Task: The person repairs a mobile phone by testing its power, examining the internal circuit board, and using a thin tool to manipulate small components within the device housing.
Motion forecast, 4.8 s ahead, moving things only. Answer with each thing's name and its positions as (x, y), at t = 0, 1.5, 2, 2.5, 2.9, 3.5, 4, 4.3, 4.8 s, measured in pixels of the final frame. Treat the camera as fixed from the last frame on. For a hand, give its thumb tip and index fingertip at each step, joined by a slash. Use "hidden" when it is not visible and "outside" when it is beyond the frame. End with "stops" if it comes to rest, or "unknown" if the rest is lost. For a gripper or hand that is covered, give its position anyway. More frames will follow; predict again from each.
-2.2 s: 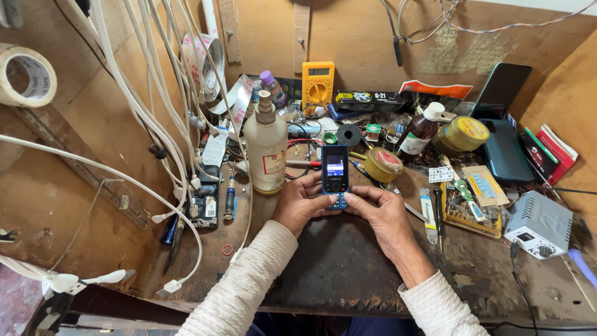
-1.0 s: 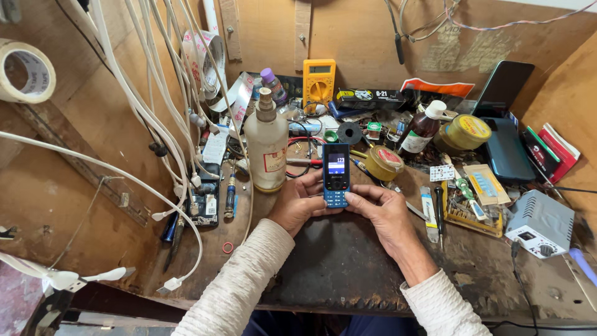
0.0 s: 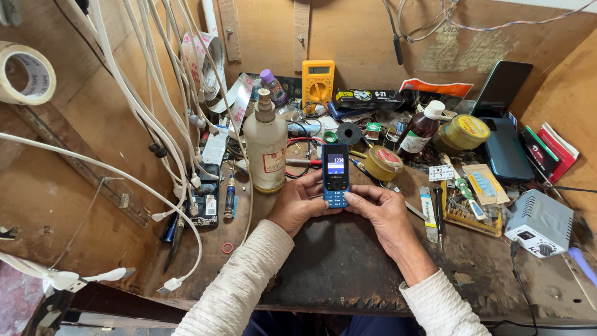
left hand: (333, 200)/(336, 171) (326, 189)/(332, 170) stops
right hand: (351, 196)/(347, 189) (349, 200)/(345, 188) (347, 201)/(344, 188) (347, 203)/(345, 187) (344, 203)/(343, 186) (339, 203)/(341, 189) (332, 204)/(338, 191) (338, 200)/(340, 189) (337, 203)/(340, 190)

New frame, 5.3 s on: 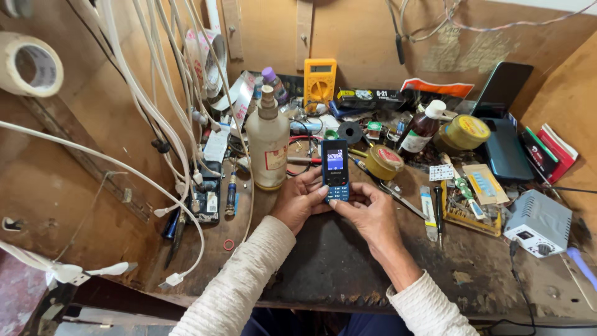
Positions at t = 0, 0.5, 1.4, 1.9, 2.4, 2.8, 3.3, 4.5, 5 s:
left hand: (327, 187)/(330, 166) (328, 187)/(331, 167) (331, 189)/(336, 167) (330, 190)/(336, 169) (329, 186)/(338, 176) stops
right hand: (334, 202)/(339, 190) (333, 203)/(338, 191) (351, 191)/(350, 184) stops

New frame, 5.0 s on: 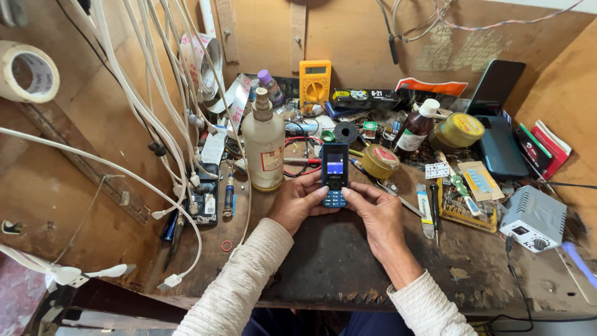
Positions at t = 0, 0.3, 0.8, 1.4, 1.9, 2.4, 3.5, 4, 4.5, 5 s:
blue and black keypad phone: (335, 175) (334, 175) (324, 179) (328, 186) (327, 192) stops
black precision screwdriver: (435, 212) (435, 212) (435, 212) (435, 212) (435, 212) (435, 212) (435, 212) (430, 206) (408, 136) (360, 144)
left hand: (326, 188)/(334, 172) (327, 184)/(332, 169) (318, 152)/(336, 166) (325, 161)/(342, 154) (328, 164)/(348, 162) (329, 167)/(349, 170) (328, 168)/(345, 164) stops
right hand: (347, 192)/(346, 185) (344, 194)/(345, 185) (395, 187)/(395, 183) (386, 205)/(397, 209) (353, 164)/(350, 164) (347, 165)/(344, 164) (435, 172)/(435, 169) (421, 192)/(438, 195) (425, 137)/(429, 132) (374, 153)/(381, 133)

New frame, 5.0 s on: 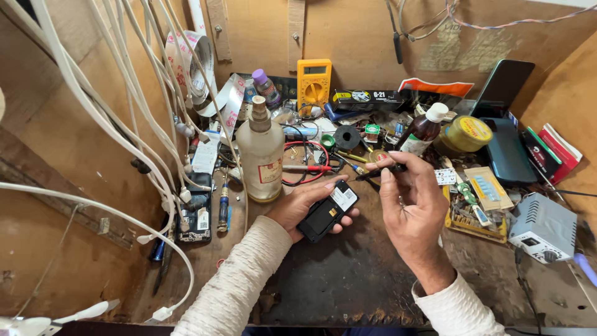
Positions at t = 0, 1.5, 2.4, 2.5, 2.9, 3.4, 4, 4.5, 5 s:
black precision screwdriver: (375, 173) (359, 177) (360, 178) (361, 179) (358, 183) (355, 184) (356, 179) stops
right hand: (386, 173)/(395, 152) (374, 172)/(385, 153) (378, 167)/(395, 151) (378, 166)/(395, 151) (376, 172)/(389, 157) (377, 172)/(390, 156) (368, 170)/(389, 145) stops

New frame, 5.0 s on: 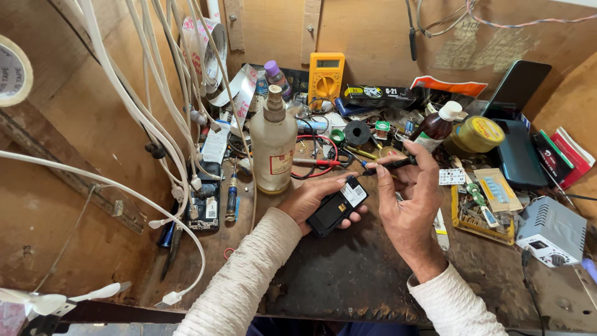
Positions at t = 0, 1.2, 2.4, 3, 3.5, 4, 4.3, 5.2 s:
black precision screwdriver: (385, 167) (375, 162) (375, 160) (374, 160) (374, 161) (375, 161) (373, 161) (433, 198)
right hand: (380, 168)/(406, 142) (365, 162)/(381, 146) (362, 161)/(378, 145) (365, 163)/(379, 147) (362, 160)/(378, 145) (362, 161)/(374, 147) (361, 158)/(377, 143) (417, 204)/(426, 202)

